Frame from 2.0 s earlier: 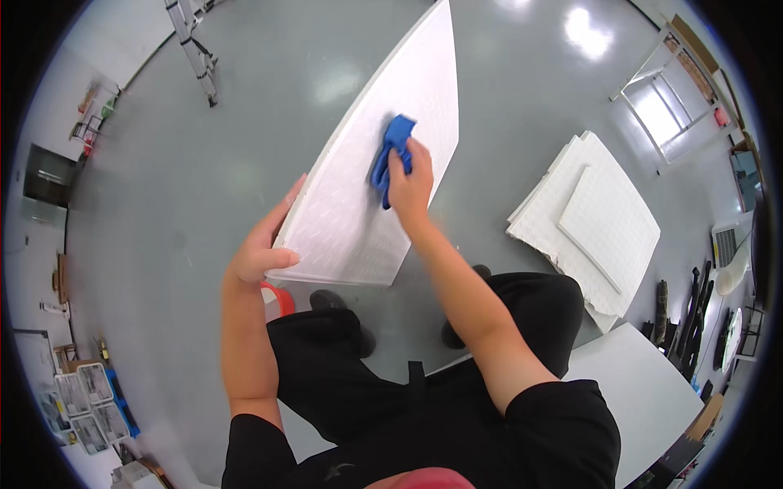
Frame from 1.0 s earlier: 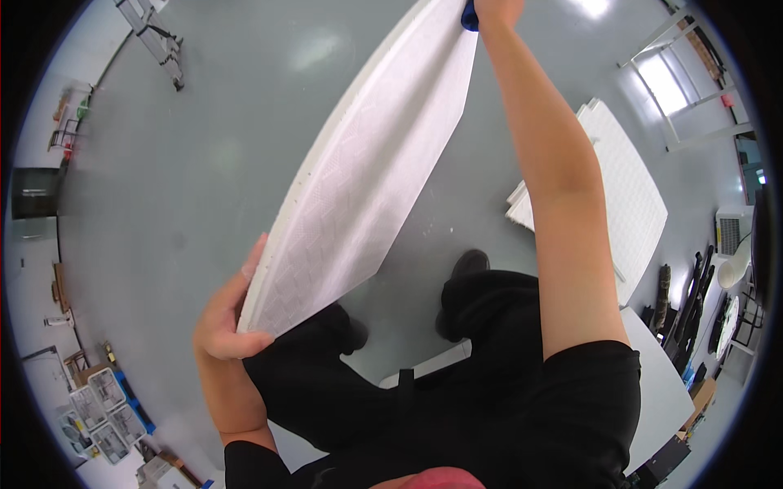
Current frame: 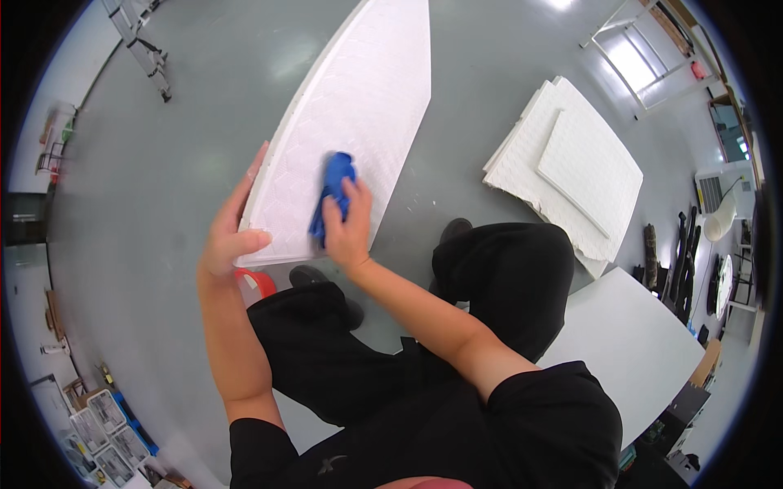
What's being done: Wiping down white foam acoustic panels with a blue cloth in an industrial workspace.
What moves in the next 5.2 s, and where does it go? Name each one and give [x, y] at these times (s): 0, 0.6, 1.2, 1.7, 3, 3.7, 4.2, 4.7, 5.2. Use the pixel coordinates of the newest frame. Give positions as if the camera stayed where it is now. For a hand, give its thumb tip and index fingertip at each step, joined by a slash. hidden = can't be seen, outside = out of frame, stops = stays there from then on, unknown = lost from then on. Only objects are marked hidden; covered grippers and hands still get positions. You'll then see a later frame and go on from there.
blue cloth: [333, 191] [292, 239] [351, 226] [334, 211] [345, 101] [391, 83] [400, 222] [385, 200] [300, 211]
large white foam panel: [349, 141] [351, 145] [340, 143] [337, 139] [335, 143] [299, 165] [330, 144] [319, 182] [309, 182]
left hand: [266, 241]/[270, 150] [257, 231]/[256, 157] [235, 229]/[227, 162] [237, 231]/[224, 166] [246, 238]/[230, 172] [213, 287]/[185, 226] [255, 241]/[243, 167] [246, 233]/[256, 170] [270, 251]/[261, 170]
right hand: [329, 201]/[343, 179] [300, 259]/[288, 233] [347, 234]/[357, 217] [331, 226]/[338, 200] [349, 115]/[352, 90] [393, 72]/[397, 70] [405, 208]/[399, 207] [394, 188]/[393, 188] [305, 224]/[306, 190]

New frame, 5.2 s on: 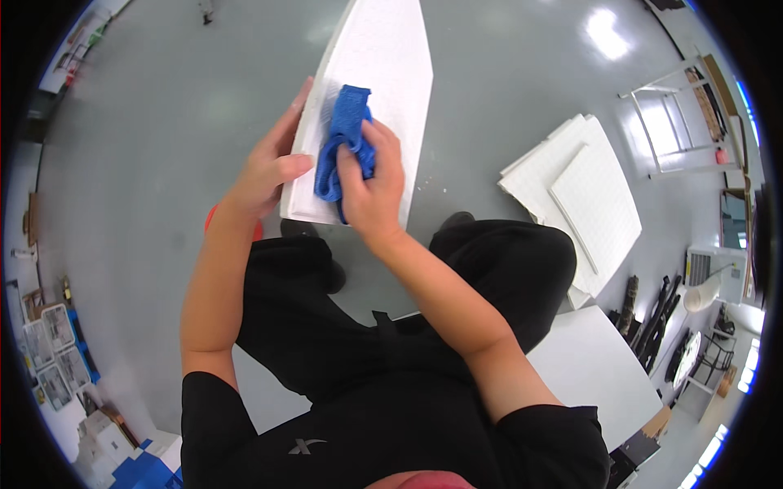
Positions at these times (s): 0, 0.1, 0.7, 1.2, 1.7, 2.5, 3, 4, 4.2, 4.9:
blue cloth: [345, 139] [345, 139] [379, 40] outside [484, 50] [448, 39] [478, 44] [471, 43] [422, 71] [399, 47]
large white foam panel: [371, 110] [379, 110] [391, 103] [386, 78] [405, 78] [376, 80] [366, 65] [375, 77] [379, 76] [433, 89]
left hand: [311, 161]/[318, 87] [313, 156]/[322, 86] [338, 179]/[324, 93] [311, 150]/[315, 78] [307, 139]/[320, 80] [235, 132]/[229, 116] [220, 114]/[215, 98] [211, 128]/[211, 111] [217, 124]/[219, 106] [224, 95]/[229, 84]
right hand: [345, 154]/[359, 120] [344, 160]/[354, 125] [381, 46]/[390, 32] [407, 2]/outside [487, 37]/[487, 38] [456, 42]/[455, 28] [477, 36]/[483, 31] [471, 48]/[479, 19] [434, 82]/[426, 46] [398, 67]/[389, 46]

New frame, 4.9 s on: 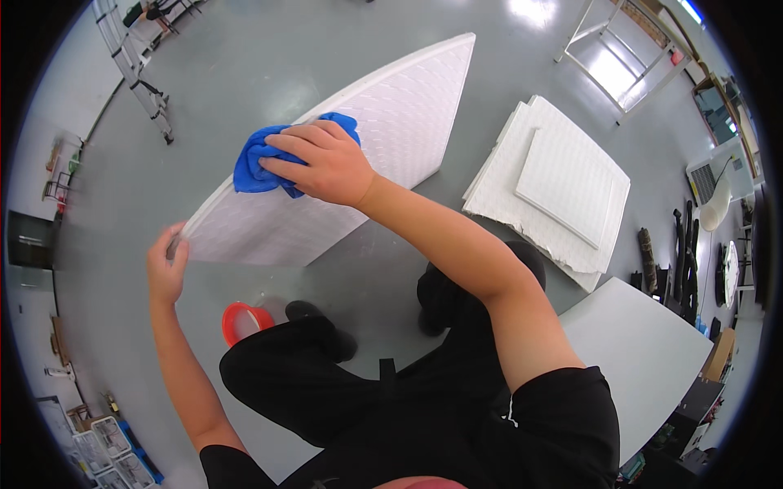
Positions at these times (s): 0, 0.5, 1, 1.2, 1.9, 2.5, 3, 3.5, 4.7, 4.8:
blue cloth: [281, 158] [349, 90] [448, 56] [439, 74] [437, 164] [415, 161] [383, 214] [434, 160] [244, 207] [236, 223]
large white foam panel: [343, 165] [345, 159] [339, 149] [335, 151] [326, 149] [309, 165] [319, 156] [313, 152] [294, 160] [294, 164]
left hand: [185, 236]/[187, 225] [189, 191]/[193, 200] [187, 175]/[187, 185] [184, 175]/[184, 184] [189, 170]/[185, 176] [173, 176]/[173, 184] [194, 172]/[186, 179] [205, 167]/[196, 177] [206, 170]/[200, 183] [206, 169]/[201, 183]
right hand: [291, 171]/[269, 165] [364, 101]/[346, 95] [455, 54]/[461, 28] [437, 76]/[446, 60] [442, 150]/[447, 149] [417, 152]/[430, 150] [385, 204]/[380, 202] [438, 144]/[432, 141] [255, 216]/[255, 187] [250, 234]/[241, 208]

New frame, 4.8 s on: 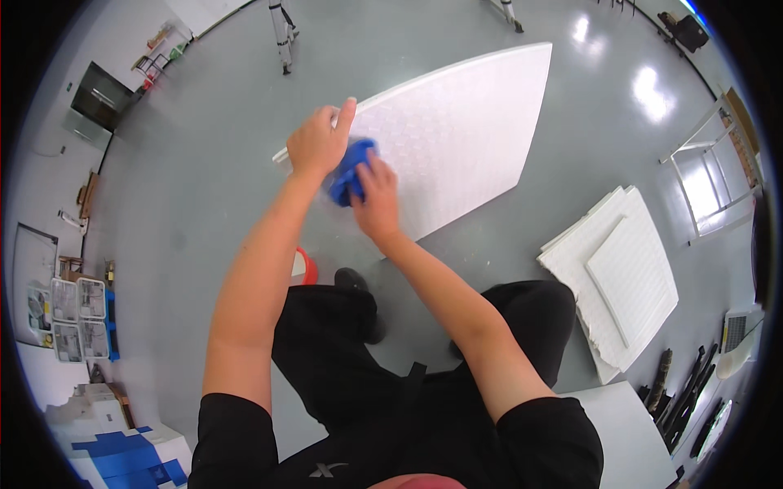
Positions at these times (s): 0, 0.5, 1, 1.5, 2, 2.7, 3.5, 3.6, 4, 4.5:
blue cloth: [350, 171] [353, 204] [347, 177] [379, 182] [394, 271] [381, 273] [452, 203] [418, 232] [402, 275] [381, 286]
large white foam panel: [434, 147] [441, 142] [434, 141] [427, 150] [402, 157] [417, 155] [420, 151] [419, 150] [432, 156] [401, 152]
left hand: [354, 109]/[336, 118] [362, 119]/[338, 114] [348, 123]/[322, 113] [342, 130]/[314, 116] [334, 137]/[306, 121] [335, 138]/[313, 123] [333, 136]/[313, 120] [334, 136]/[314, 121] [344, 138]/[325, 123] [335, 131]/[321, 118]
right hand: [359, 187]/[363, 161] [360, 215]/[347, 201] [356, 191]/[341, 176] [378, 201]/[380, 179] [398, 263]/[406, 263] [390, 267]/[395, 271] [454, 202]/[462, 201] [427, 229]/[436, 228] [406, 265]/[400, 267] [377, 272]/[372, 278]

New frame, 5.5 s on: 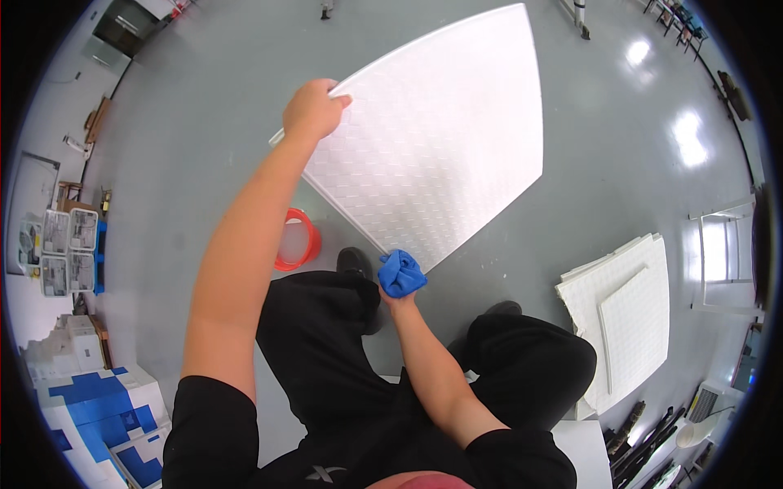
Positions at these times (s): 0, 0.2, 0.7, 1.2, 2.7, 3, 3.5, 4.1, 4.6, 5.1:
blue cloth: [401, 274] [412, 276] [467, 249] [494, 248] [620, 236] [582, 367] [590, 398] [596, 389] [584, 380] [588, 386]
large white foam panel: [428, 141] [424, 143] [419, 150] [442, 170] [457, 173] stops
left hand: [347, 98]/[331, 88] [327, 115]/[318, 111] [322, 159]/[317, 166] [345, 194]/[338, 204] [331, 158]/[330, 152] [357, 154]/[357, 147] [454, 210]/[457, 199] [450, 230]/[453, 219] [441, 234]/[444, 223] [557, 258]/[561, 249]
right hand: [393, 260]/[391, 263] [411, 266]/[414, 269] [467, 245]/[469, 248] [505, 238]/[497, 235] [629, 230]/[621, 227] [595, 354]/[587, 354] [605, 394]/[605, 401] [611, 384]/[606, 389] [600, 376]/[592, 378] [603, 380]/[593, 386]

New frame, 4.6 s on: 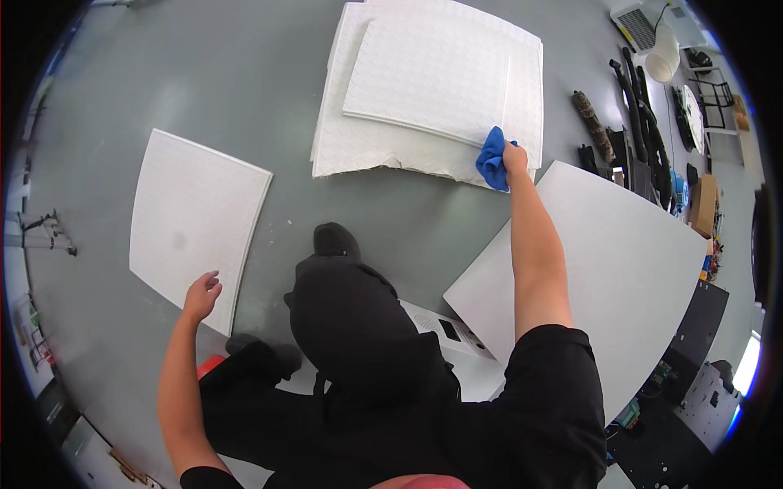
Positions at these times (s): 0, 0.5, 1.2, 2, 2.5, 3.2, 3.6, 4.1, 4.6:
blue cloth: [494, 159] [502, 160] [511, 163] [486, 117] [271, 157] [242, 320] [245, 327] [254, 317] [261, 327]
small white foam panel: [434, 78] [434, 80] [430, 70] [305, 35] [151, 244] [183, 296] [186, 299] [197, 298] [200, 300]
left hand: [218, 286]/[215, 273] [292, 161]/[291, 146] [357, 113]/[343, 104] [187, 91]/[193, 82] [129, 321]/[126, 315] [180, 350]/[174, 350] [198, 354]/[191, 353] [187, 351]/[183, 337] [197, 356]/[181, 339]
right hand: [501, 138]/[500, 146] [507, 139]/[509, 152] [519, 140]/[515, 152] [476, 88]/[469, 99] [244, 149]/[258, 147] [231, 297]/[232, 307] [233, 307]/[232, 313] [243, 302]/[240, 307] [250, 307]/[248, 313]

